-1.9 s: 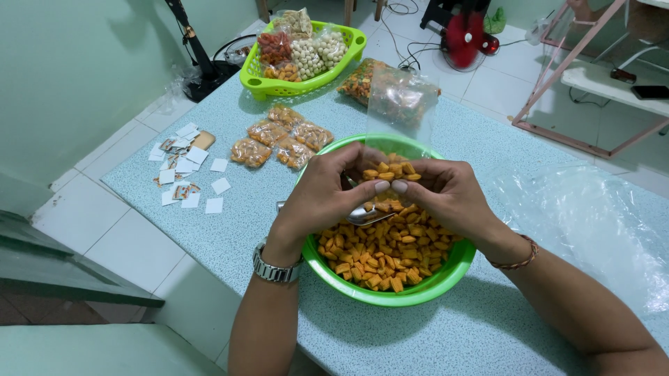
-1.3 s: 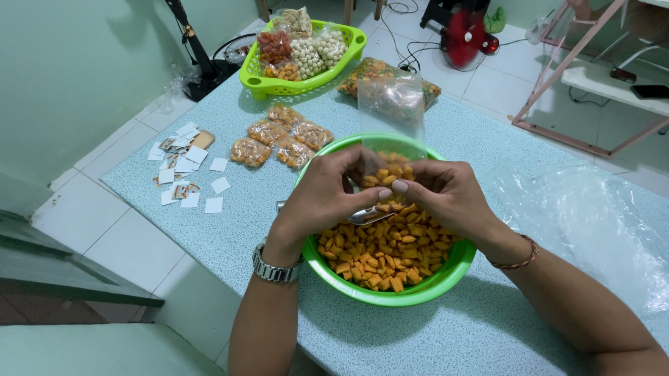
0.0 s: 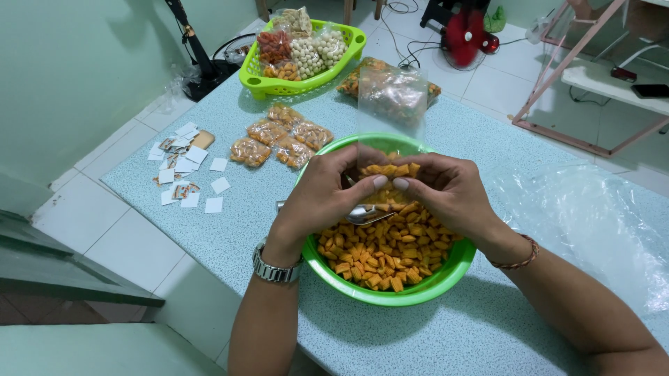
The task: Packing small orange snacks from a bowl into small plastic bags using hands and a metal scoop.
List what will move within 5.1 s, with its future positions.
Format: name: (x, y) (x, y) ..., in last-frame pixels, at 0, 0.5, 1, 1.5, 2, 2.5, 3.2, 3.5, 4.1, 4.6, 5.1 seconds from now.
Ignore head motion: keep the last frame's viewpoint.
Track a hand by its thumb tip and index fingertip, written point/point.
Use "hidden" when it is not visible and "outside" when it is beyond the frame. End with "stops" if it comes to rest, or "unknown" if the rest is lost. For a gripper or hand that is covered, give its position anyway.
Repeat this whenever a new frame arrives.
left hand: (388, 178)/(389, 160) (392, 191)/(390, 155) (387, 185)/(390, 157) (387, 184)/(387, 159) (385, 180)/(388, 154) (388, 171)/(399, 159) (353, 169)/(388, 170) (382, 172)/(390, 157) (369, 188)/(393, 143) (381, 175)/(389, 152) (371, 168)/(376, 139)
right hand: (394, 183)/(389, 159) (397, 180)/(392, 157) (403, 170)/(394, 155) (407, 168)/(397, 161) (390, 192)/(387, 152) (410, 172)/(401, 168) (420, 168)/(400, 162) (400, 185)/(398, 156) (400, 192)/(400, 146) (408, 170)/(400, 148) (400, 181)/(405, 135)

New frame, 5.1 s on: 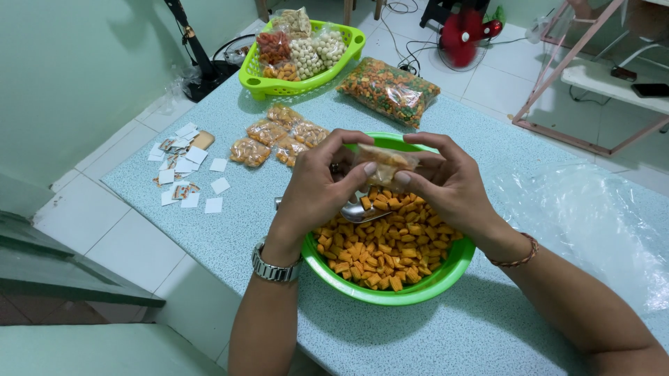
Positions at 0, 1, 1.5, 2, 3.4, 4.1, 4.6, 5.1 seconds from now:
left hand: (370, 167)/(375, 139) (363, 159)/(385, 143) (379, 174)/(388, 157) (384, 179)/(389, 158) (378, 179)/(370, 121) (373, 180)/(370, 142) (313, 151)/(297, 113) (215, 199)/(162, 165)
right hand: (400, 180)/(404, 134) (409, 166)/(403, 150) (395, 185)/(389, 164) (396, 186)/(394, 166) (407, 175)/(400, 152) (403, 193)/(426, 116) (389, 199)/(375, 169) (376, 225)/(361, 205)

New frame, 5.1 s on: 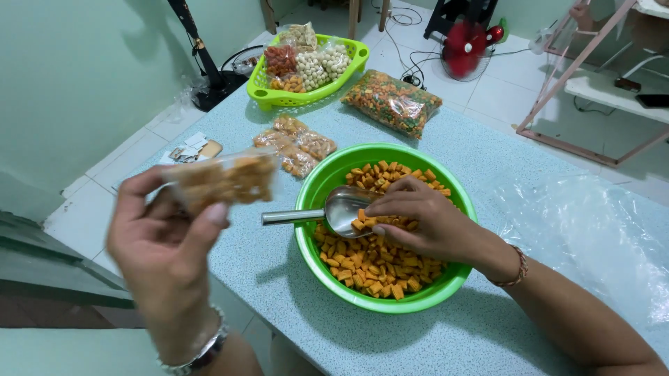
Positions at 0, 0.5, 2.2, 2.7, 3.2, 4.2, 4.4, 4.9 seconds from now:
metal scoop: (342, 212) (342, 212) (342, 212) (339, 212) (349, 203) (400, 193) (407, 189) (464, 174)
left hand: (224, 206)/(175, 174) (284, 206)/(286, 200) unknown
right hand: (377, 233)/(364, 213) (376, 224)/(365, 214) (381, 222)/(368, 215) (373, 254)/(360, 222) (389, 215)/(375, 204) (386, 241)/(379, 156) (383, 222)/(394, 159) (472, 144)/(466, 151)

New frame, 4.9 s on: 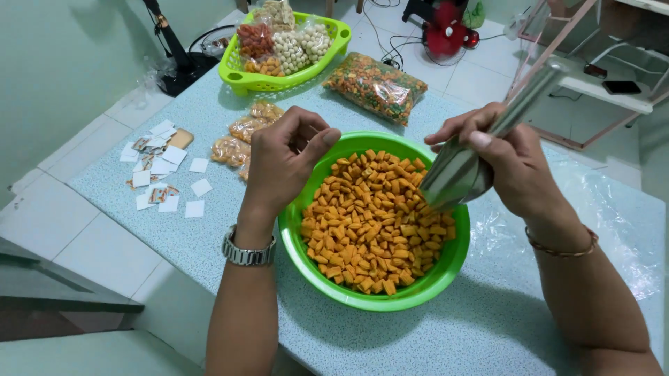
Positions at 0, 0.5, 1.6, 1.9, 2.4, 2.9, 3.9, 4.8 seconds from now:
metal scoop: (465, 165) (484, 175) (446, 182) (457, 184) (428, 183) (444, 160) (424, 149) (398, 175)
right hand: (472, 132)/(466, 139) (488, 148)/(478, 147) (439, 159)/(432, 149) (453, 166)/(450, 153) (424, 158)/(419, 152) (441, 153)/(440, 121) (443, 142)/(443, 103) (406, 172)/(404, 170)

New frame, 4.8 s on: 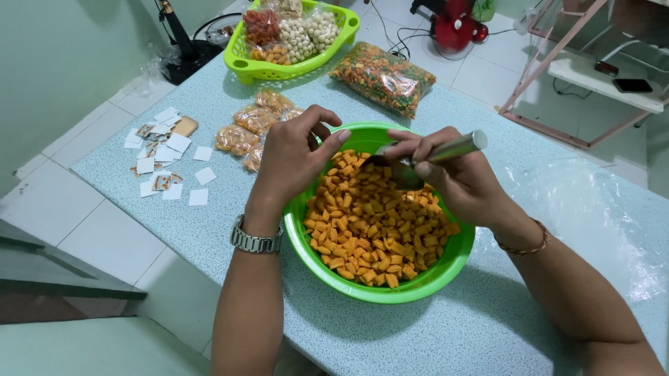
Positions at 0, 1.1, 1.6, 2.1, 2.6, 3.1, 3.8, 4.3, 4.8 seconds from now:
metal scoop: (405, 166) (401, 136) (384, 154) (431, 165) (482, 193) (483, 197) (482, 190) (482, 194) (468, 190)
right hand: (412, 163)/(410, 161) (425, 141)/(430, 124) (403, 159)/(401, 149) (456, 175)/(468, 154) (489, 167)/(505, 160) (485, 154)/(510, 143) (479, 150)/(504, 154) (492, 135)/(514, 157) (478, 127)/(488, 150)

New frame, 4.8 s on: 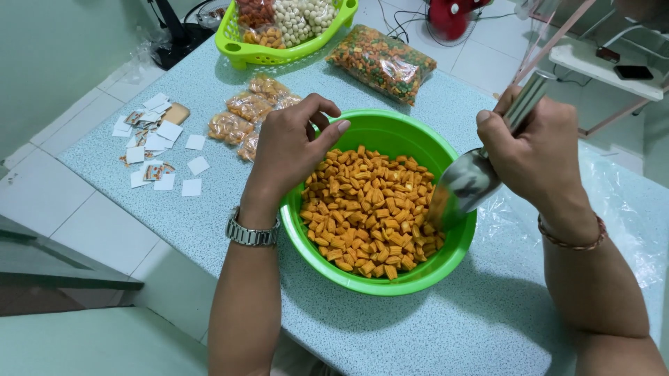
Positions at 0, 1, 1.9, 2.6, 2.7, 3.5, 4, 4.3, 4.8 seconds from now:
metal scoop: (470, 181) (451, 211) (411, 180) (370, 209) (376, 213) (411, 220) (359, 243) (361, 247) (378, 258)
right hand: (482, 115)/(493, 139) (462, 202)/(440, 202) (452, 203)/(433, 173) (408, 235)/(401, 236) (422, 236)/(408, 241) (460, 231)/(460, 246) (437, 264)/(425, 292) (415, 286)/(422, 292) (451, 293)/(454, 308)

